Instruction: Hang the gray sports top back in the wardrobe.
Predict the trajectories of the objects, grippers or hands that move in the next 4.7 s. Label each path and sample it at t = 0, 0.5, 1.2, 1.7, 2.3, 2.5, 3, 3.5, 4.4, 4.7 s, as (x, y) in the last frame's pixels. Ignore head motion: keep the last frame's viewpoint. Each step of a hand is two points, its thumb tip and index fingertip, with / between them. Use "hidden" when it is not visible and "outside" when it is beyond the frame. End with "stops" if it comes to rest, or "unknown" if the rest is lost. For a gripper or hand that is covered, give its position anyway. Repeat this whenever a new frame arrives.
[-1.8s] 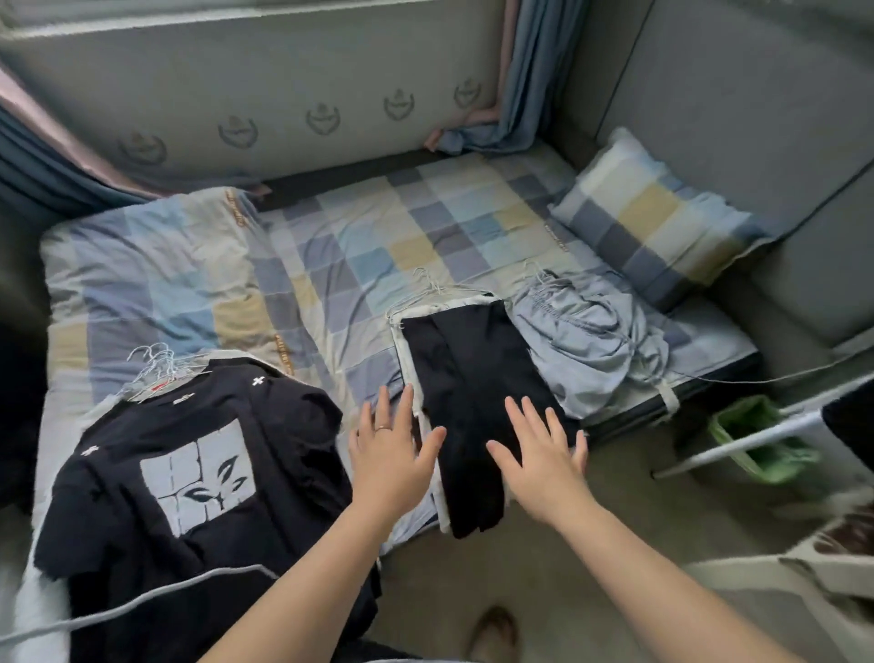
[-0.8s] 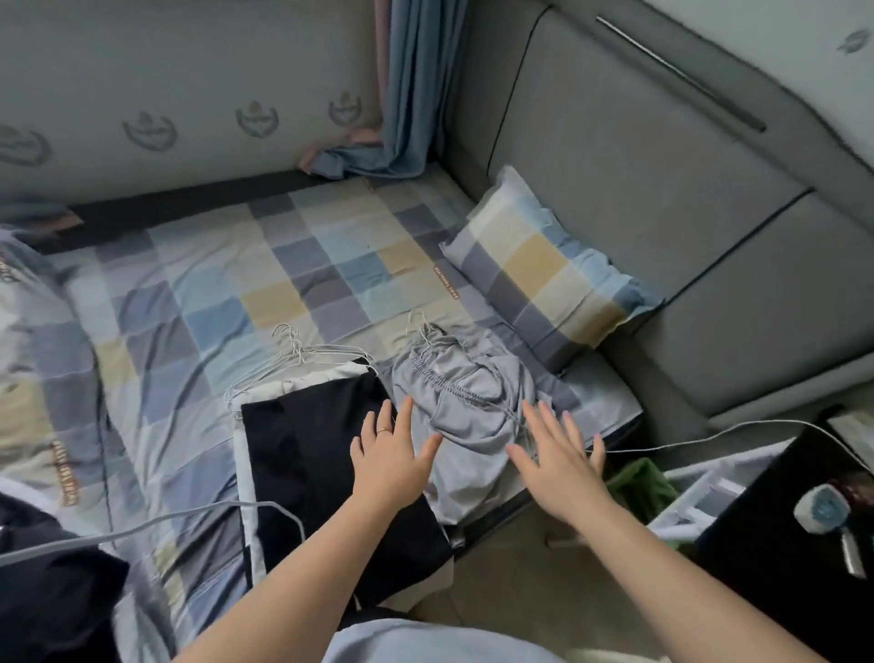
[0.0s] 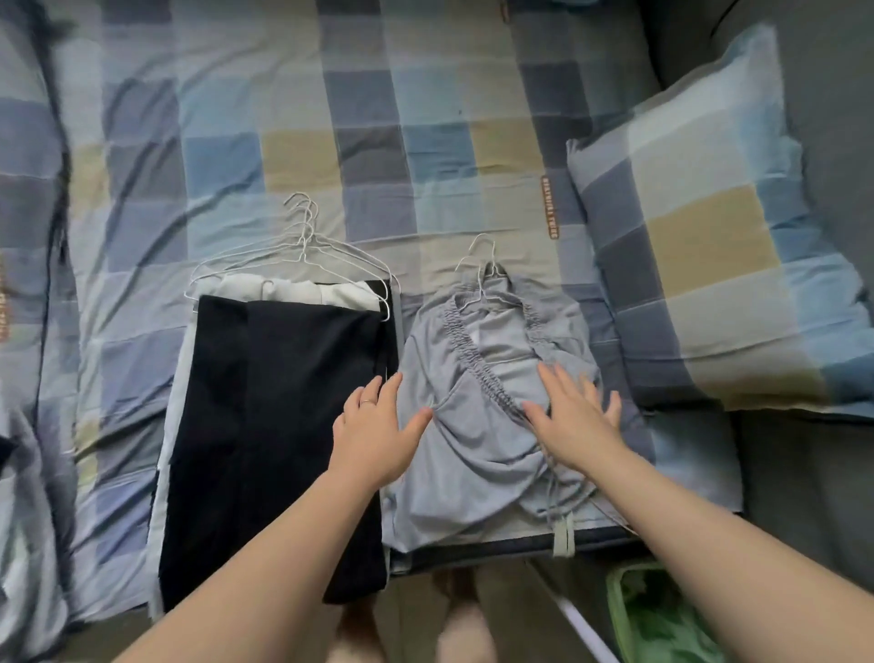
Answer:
gray sports shorts on a white hanger: (485, 410) (486, 404) (510, 395) (648, 418) hidden hidden hidden hidden hidden hidden
left hand: (428, 405)/(397, 371) (440, 339)/(429, 320) (481, 323)/(451, 318) (556, 314)/(494, 317) unknown
right hand: (524, 396)/(540, 360) (510, 315)/(519, 291) (575, 342)/(574, 318) (857, 356)/outside unknown

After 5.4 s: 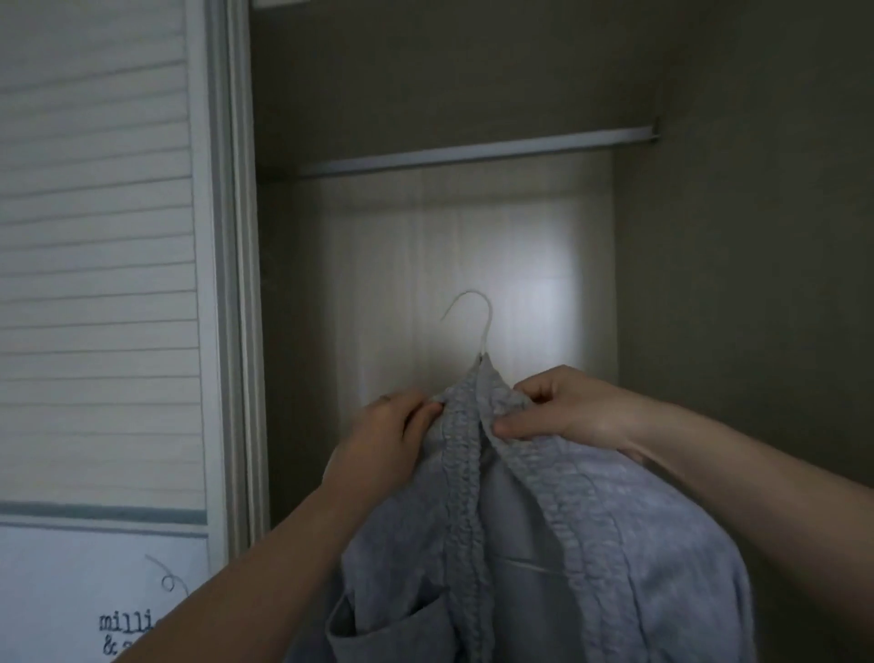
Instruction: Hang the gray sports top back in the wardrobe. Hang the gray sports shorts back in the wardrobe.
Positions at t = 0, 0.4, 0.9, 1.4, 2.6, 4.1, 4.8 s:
gray sports shorts on a white hanger: (526, 547) (483, 438) (426, 323) (378, 286) (305, 314) hidden hidden
left hand: (432, 402)/(427, 427) (426, 330)/(415, 325) (439, 252)/(418, 263) (337, 206)/(332, 221) (287, 230)/(284, 228) unknown
right hand: (490, 432)/(498, 432) (462, 337)/(488, 339) (407, 218)/(409, 224) (393, 190)/(392, 180) (312, 254)/(309, 216) unknown

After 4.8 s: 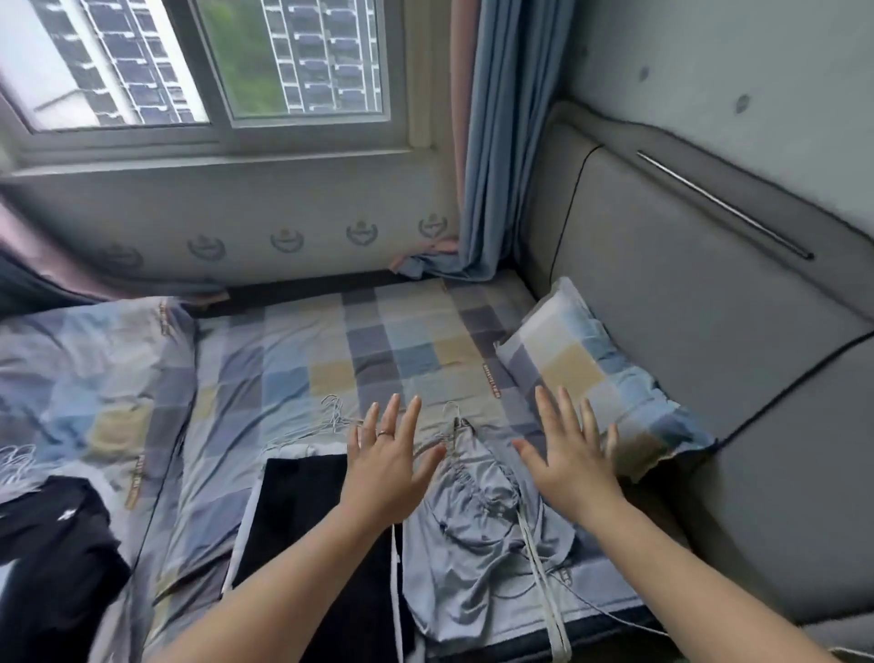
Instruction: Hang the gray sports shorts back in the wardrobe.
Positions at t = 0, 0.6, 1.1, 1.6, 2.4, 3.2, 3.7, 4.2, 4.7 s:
gray shorts with a long white drawstring on a hanger: (475, 540) (475, 540) (475, 540) (472, 489) (468, 350) (450, 492) outside hidden hidden
left hand: (442, 440)/(416, 391) (431, 439)/(414, 421) (435, 452)/(430, 435) (437, 433)/(431, 439) (438, 352)/(421, 361) (473, 380)/(430, 381) outside unknown
right hand: (517, 433)/(541, 381) (495, 437)/(509, 414) (480, 442)/(493, 427) (482, 437)/(494, 426) (531, 354)/(540, 327) (608, 454)/(590, 452) outside unknown

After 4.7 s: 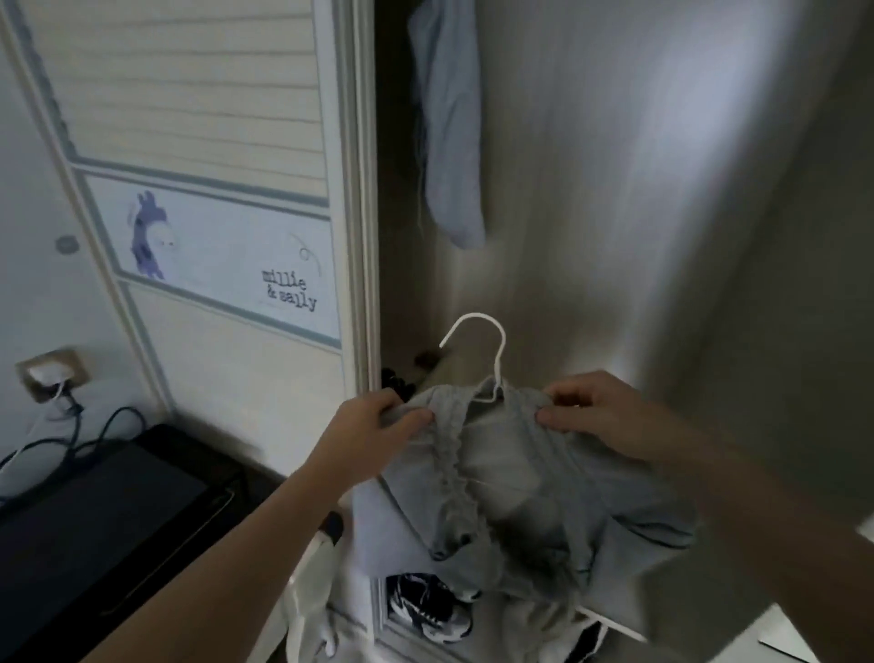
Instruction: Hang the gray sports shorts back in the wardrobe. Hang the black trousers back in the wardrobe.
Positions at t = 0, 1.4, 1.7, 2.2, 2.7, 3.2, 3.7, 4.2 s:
gray shorts with a long white drawstring on a hanger: (505, 492) (575, 13) outside outside (522, 6) (455, 18) (428, 34) (496, 3)
left hand: (428, 410)/(397, 431) outside outside outside outside outside outside outside
right hand: (533, 410)/(534, 422) outside outside outside outside outside outside outside

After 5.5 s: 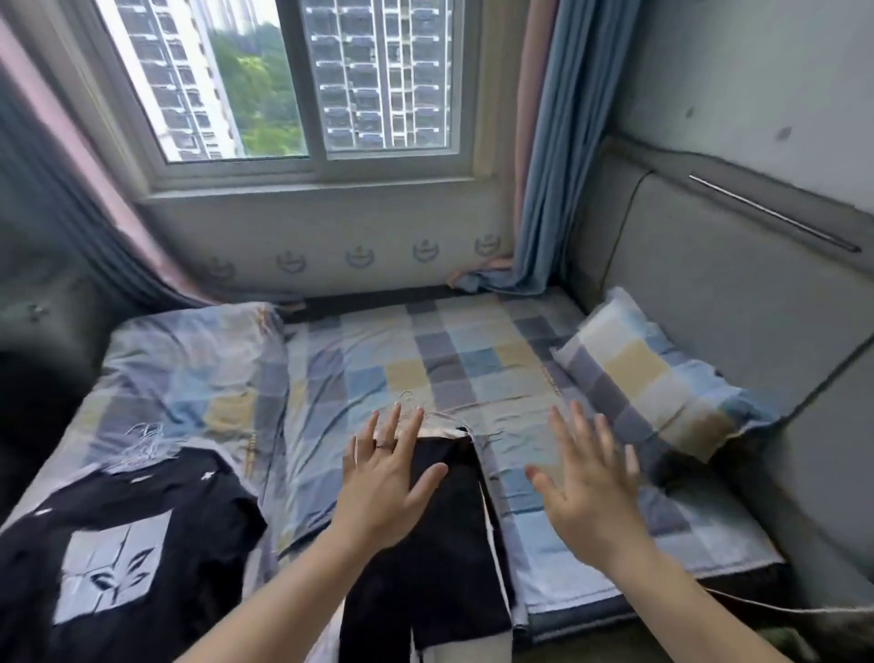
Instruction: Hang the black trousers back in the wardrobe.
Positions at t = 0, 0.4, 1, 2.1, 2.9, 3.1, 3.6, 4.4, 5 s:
black trousers on a white hanger: (434, 561) (434, 561) (434, 561) (425, 517) (409, 364) (420, 324) (455, 408) outside hidden
left hand: (439, 462)/(418, 405) (388, 406)/(363, 384) (369, 431)/(352, 429) (360, 402)/(359, 418) (333, 296)/(334, 302) (330, 255)/(330, 262) (407, 251)/(402, 255) outside unknown
right hand: (536, 463)/(554, 401) (469, 395)/(478, 360) (448, 427)/(458, 410) (480, 404)/(476, 409) (517, 307)/(508, 306) (529, 277)/(521, 276) (571, 332)/(567, 334) unknown

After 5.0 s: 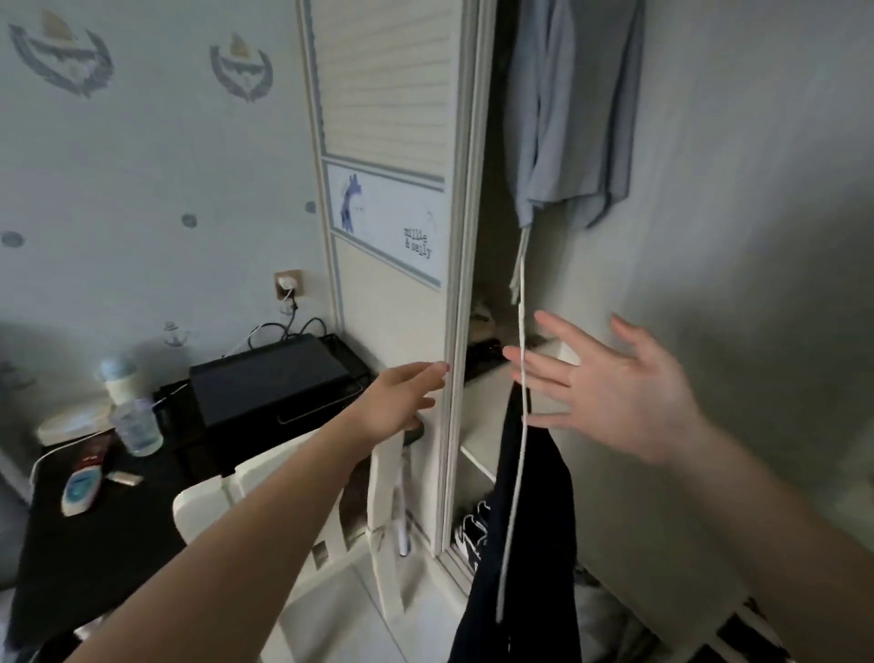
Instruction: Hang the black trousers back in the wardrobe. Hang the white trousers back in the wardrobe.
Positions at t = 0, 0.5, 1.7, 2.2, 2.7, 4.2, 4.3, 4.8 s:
black trousers on a white hanger: (533, 547) (571, 407) (652, 7) (645, 8) (628, 22) (583, 47) (590, 34) hidden
left hand: (442, 362)/(449, 364) (555, 267)/(572, 288) outside outside outside outside outside outside
right hand: (597, 317)/(536, 313) (765, 180)/(658, 201) outside outside outside outside outside outside

